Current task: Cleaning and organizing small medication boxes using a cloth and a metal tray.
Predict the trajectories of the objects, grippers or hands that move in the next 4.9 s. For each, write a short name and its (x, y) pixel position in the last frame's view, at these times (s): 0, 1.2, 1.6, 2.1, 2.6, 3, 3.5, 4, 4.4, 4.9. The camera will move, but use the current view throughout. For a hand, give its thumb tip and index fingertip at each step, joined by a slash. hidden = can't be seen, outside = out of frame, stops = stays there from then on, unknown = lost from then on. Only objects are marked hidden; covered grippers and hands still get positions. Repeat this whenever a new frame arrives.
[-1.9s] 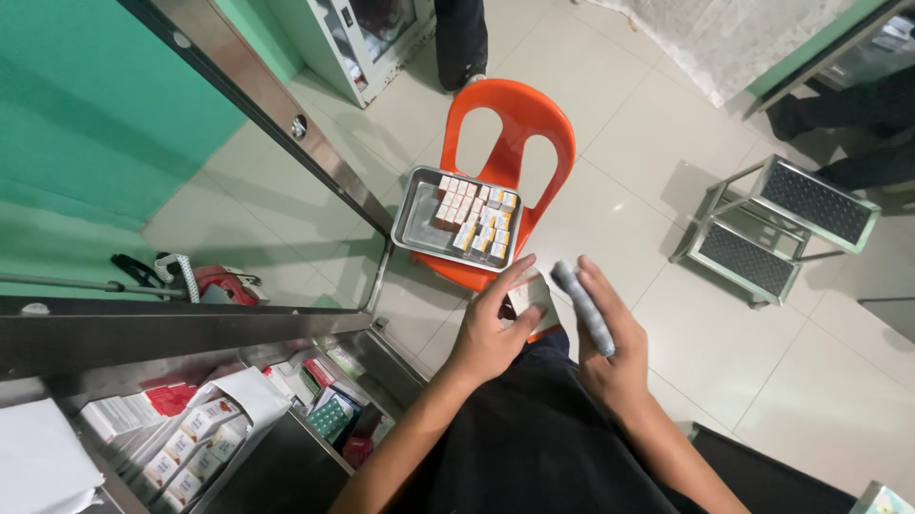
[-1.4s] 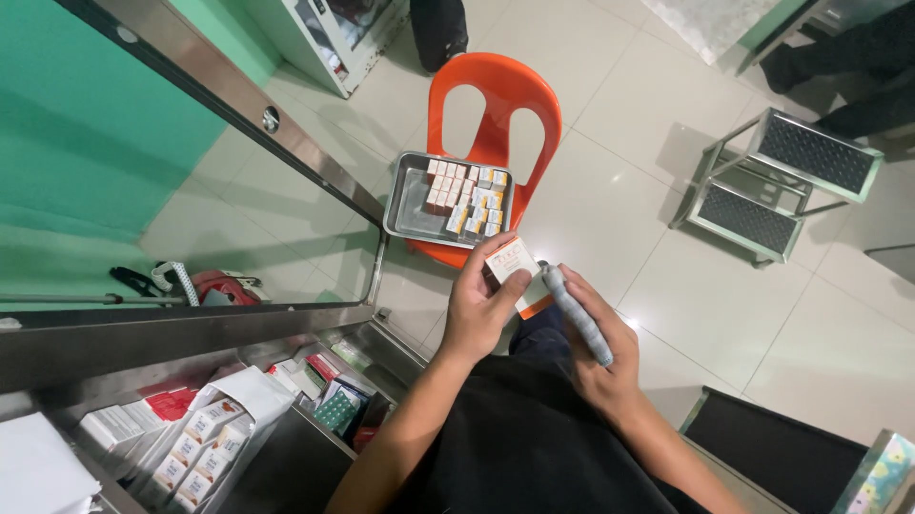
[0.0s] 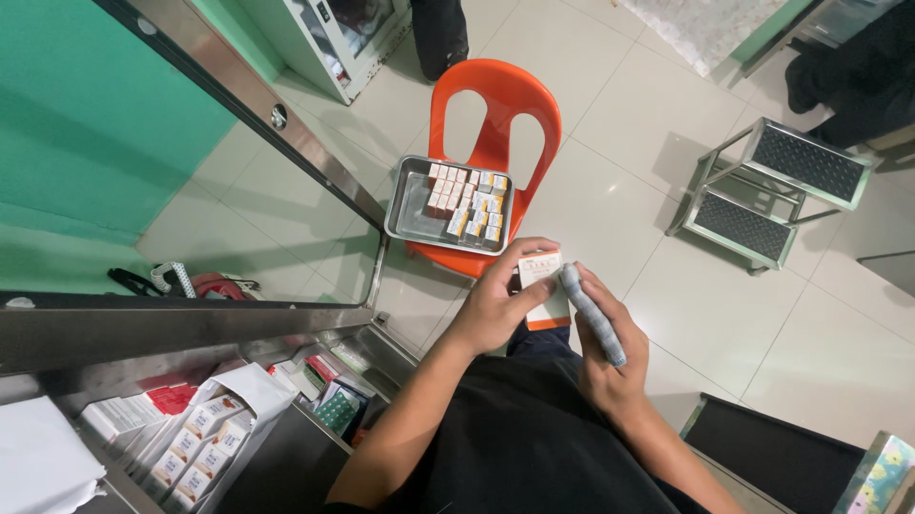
orange and white medicine box: (543, 288) (526, 270) (523, 275) (519, 275) (517, 276) (520, 283) stops
grey checked cloth: (592, 314) (557, 338) (556, 330) (553, 328) (550, 327) (564, 313) (558, 315) (547, 323) stops
left hand: (551, 282)/(554, 243) (515, 244)/(534, 229) (509, 249)/(539, 240) (503, 244)/(536, 237) (495, 245)/(529, 242) (498, 246)/(531, 242) (511, 247)/(543, 247) (500, 245)/(538, 248) (492, 239)/(532, 243) (499, 241)/(538, 244)
right hand: (577, 308)/(577, 281) (551, 333)/(542, 311) (553, 328)/(540, 305) (553, 322)/(540, 300) (552, 322)/(540, 301) (563, 312)/(553, 286) (558, 313)/(544, 292) (552, 320)/(536, 303) (543, 316)/(528, 305) (541, 318)/(525, 305)

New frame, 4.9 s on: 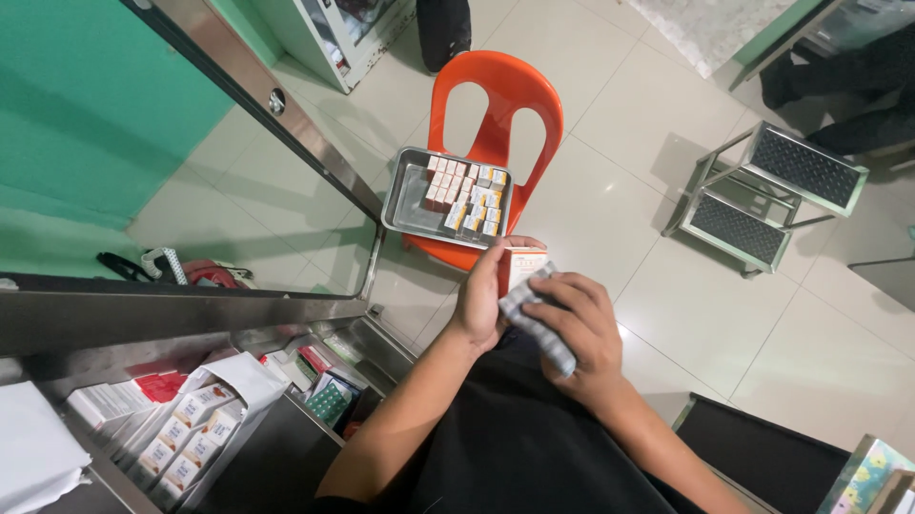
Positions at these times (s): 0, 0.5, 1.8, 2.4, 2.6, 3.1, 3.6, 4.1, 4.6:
orange and white medicine box: (523, 280) (516, 274) (513, 273) (506, 273) (511, 270) stops
grey checked cloth: (538, 320) (537, 315) (555, 312) (551, 314) (550, 313) (550, 311) (566, 308) (535, 316) (545, 305)
left hand: (497, 237)/(537, 242) (484, 230)/(532, 234) (515, 238)/(522, 242) (521, 252)/(511, 239) (518, 254)/(521, 240) (515, 253)/(527, 248) (504, 261)/(527, 223) (499, 271)/(520, 226) (501, 272)/(526, 228)
right hand: (538, 318)/(522, 303) (539, 319)/(526, 298) (549, 310)/(543, 292) (546, 313)/(540, 294) (545, 312)/(539, 294) (544, 310)/(539, 292) (565, 302)/(557, 279) (535, 307)/(526, 284) (548, 301)/(536, 274)

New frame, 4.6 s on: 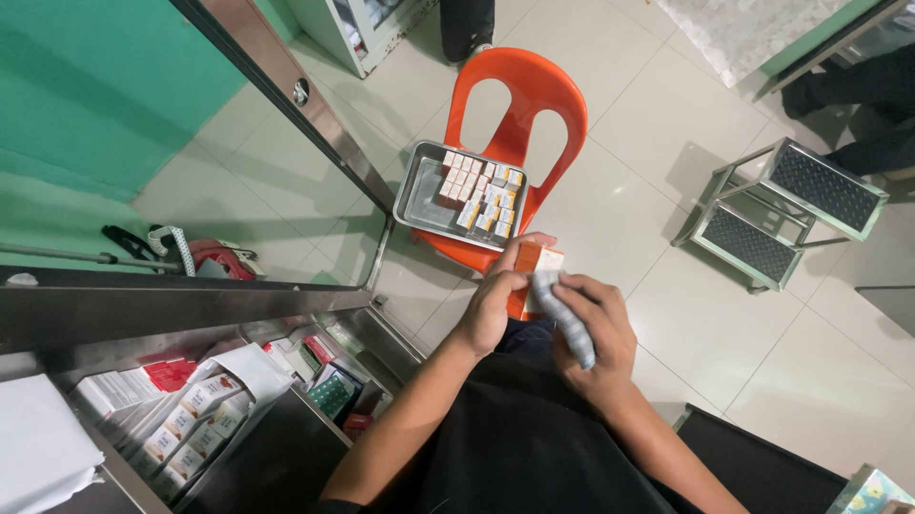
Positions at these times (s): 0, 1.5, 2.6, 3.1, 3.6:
orange and white medicine box: (533, 280) (598, 204) (612, 159) (515, 204) (499, 313)
grey checked cloth: (563, 317) (618, 259) (673, 145) (556, 172) (507, 260)
left hand: (520, 279)/(547, 236) (585, 189)/(611, 181) (600, 127)/(603, 126) (505, 184)/(490, 168) (464, 305)/(465, 287)
right hand: (566, 313)/(556, 285) (608, 263)/(607, 231) (661, 140)/(654, 126) (540, 172)/(532, 167) (516, 266)/(488, 267)

